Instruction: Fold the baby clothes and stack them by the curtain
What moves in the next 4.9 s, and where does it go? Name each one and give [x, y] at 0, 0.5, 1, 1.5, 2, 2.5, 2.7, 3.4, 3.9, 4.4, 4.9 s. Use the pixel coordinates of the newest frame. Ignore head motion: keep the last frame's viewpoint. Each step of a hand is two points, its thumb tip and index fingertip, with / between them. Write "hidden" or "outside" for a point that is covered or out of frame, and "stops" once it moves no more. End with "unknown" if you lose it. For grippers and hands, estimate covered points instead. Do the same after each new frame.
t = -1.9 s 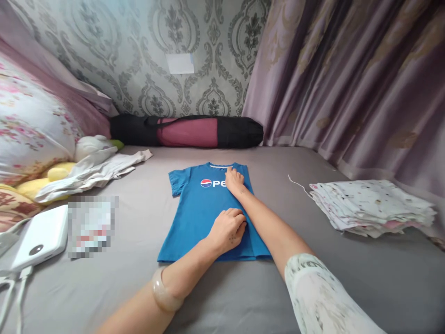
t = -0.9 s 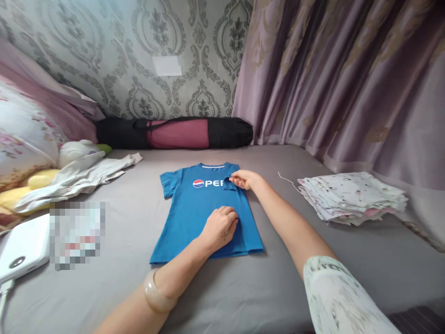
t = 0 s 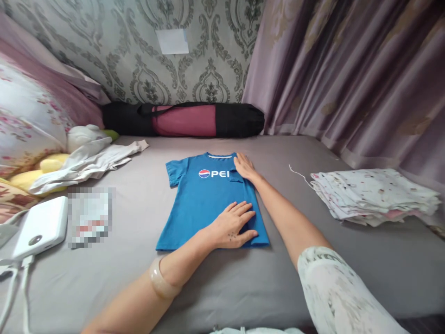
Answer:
blue Pepsi T-shirt: [212, 198] [210, 202] [210, 202] [210, 202] [210, 202] [210, 202] [210, 202] [207, 199] [215, 202] [222, 203] [219, 202]
left hand: [257, 233]/[258, 214] [228, 206]/[236, 200] [227, 207]/[236, 201] [215, 218]/[223, 207] [194, 216]/[200, 208] [180, 207]/[181, 203] [175, 208]/[174, 206] [177, 209]/[177, 210] [183, 214]/[186, 207] [193, 217]/[197, 213] [185, 207]/[191, 210]
right hand: [235, 159]/[238, 155] [234, 182]/[239, 172] [238, 205]/[240, 190] [236, 220]/[236, 202] [227, 166]/[234, 159] [219, 165]/[225, 160] [193, 162]/[193, 163] [170, 170]/[167, 169] [199, 153]/[197, 150] [213, 160]/[214, 155] [212, 155]/[211, 151]

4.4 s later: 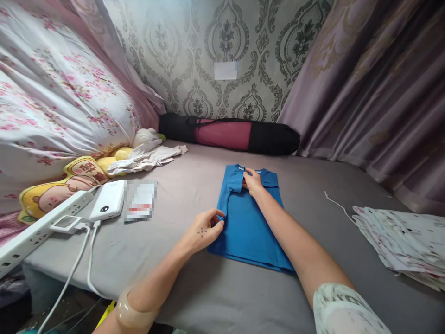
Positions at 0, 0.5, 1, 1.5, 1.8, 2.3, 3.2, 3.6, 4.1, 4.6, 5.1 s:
left hand: [224, 222]/[226, 219] [218, 211]/[221, 215] [229, 233]/[230, 214] [227, 229]/[228, 213] [206, 206]/[212, 200] [201, 209]/[207, 198] [216, 214]/[220, 208] [219, 219]/[224, 212] [220, 221]/[225, 213] stops
right hand: [244, 172]/[244, 168] [244, 168]/[243, 164] [219, 175]/[225, 168] [221, 173]/[225, 166] [214, 187]/[223, 178] [209, 207]/[215, 192] [247, 174]/[243, 177] [246, 175]/[247, 174] [233, 177]/[230, 174] [230, 168]/[230, 167] [221, 176]/[227, 170]

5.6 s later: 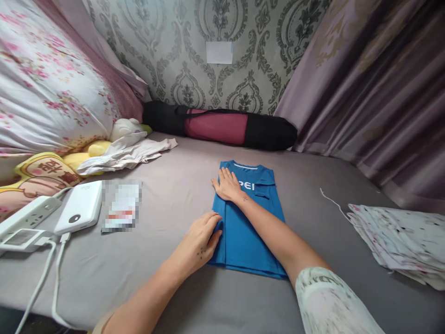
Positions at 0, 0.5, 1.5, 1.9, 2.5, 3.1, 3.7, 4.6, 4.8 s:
blue Pepsi T-shirt: [247, 215] [247, 215] [247, 215] [250, 216] [250, 216] [250, 205] stops
left hand: [219, 232]/[225, 219] [222, 234]/[228, 221] [227, 248]/[227, 232] [218, 267]/[225, 251] [212, 254]/[224, 251] [221, 227]/[219, 227] [223, 213]/[218, 212] [239, 243]/[245, 224] [238, 242]/[245, 225]
right hand: [213, 179]/[220, 170] [236, 170]/[240, 163] [265, 223]/[261, 208] [287, 284]/[276, 259] [293, 277]/[275, 261] [290, 251]/[280, 239] [284, 226]/[279, 215] [255, 253]/[244, 229] [256, 253]/[245, 229]

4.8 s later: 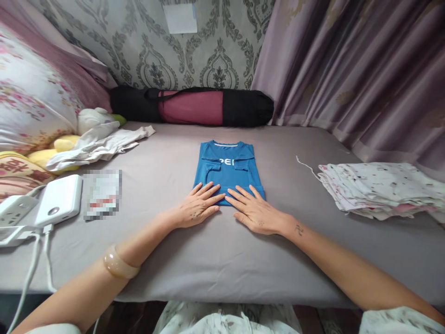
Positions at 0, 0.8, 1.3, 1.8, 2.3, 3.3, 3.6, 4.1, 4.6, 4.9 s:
blue Pepsi T-shirt: [228, 174] [228, 174] [228, 174] [228, 174] [229, 174] [229, 171] [230, 173] [231, 173] [230, 166] [230, 164]
left hand: [218, 209]/[226, 196] [208, 208]/[216, 194] [210, 206]/[215, 195] [209, 207]/[215, 197] [211, 195]/[213, 195] [200, 193]/[211, 188] [193, 195]/[210, 190] [202, 175]/[201, 177] [204, 153]/[206, 157] [205, 150]/[206, 151]
right hand: [234, 215]/[225, 198] [248, 214]/[239, 196] [247, 212]/[239, 197] [248, 214]/[239, 198] [246, 205]/[239, 191] [265, 196]/[246, 188] [271, 199]/[247, 192] [261, 180]/[257, 179] [255, 157]/[254, 159] [255, 151]/[255, 153]

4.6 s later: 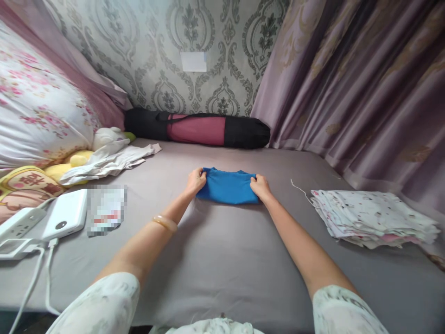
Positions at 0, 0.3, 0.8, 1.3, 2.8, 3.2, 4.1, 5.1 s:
left hand: [205, 173]/[207, 176] [206, 170]/[207, 171] [207, 169]/[205, 171] [207, 170]/[204, 172] [223, 179]/[222, 173] [223, 178]/[221, 171] [222, 176]/[216, 168] [212, 179]/[208, 170]
right hand: [252, 179]/[251, 181] [252, 174]/[252, 175] [251, 173]/[252, 175] [252, 174]/[253, 175] [227, 181]/[225, 173] [225, 181]/[224, 172] [232, 176]/[234, 169] [242, 180]/[246, 174]

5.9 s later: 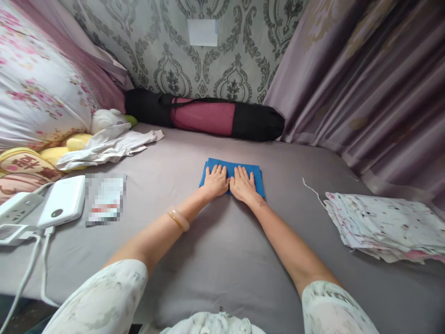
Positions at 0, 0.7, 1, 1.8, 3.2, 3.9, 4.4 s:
blue Pepsi T-shirt: [232, 178] [232, 178] [232, 178] [233, 178] [240, 146] [231, 179] [232, 178]
left hand: [229, 176]/[226, 166] [228, 170]/[223, 161] [227, 170]/[220, 160] [221, 166]/[217, 160] [219, 142]/[221, 136] [201, 192]/[215, 190] [231, 179]/[227, 169]
right hand: [233, 177]/[236, 168] [238, 171]/[241, 163] [241, 171]/[246, 164] [249, 170]/[251, 172] [264, 150]/[258, 143] [263, 200]/[245, 192] [235, 179]/[235, 168]

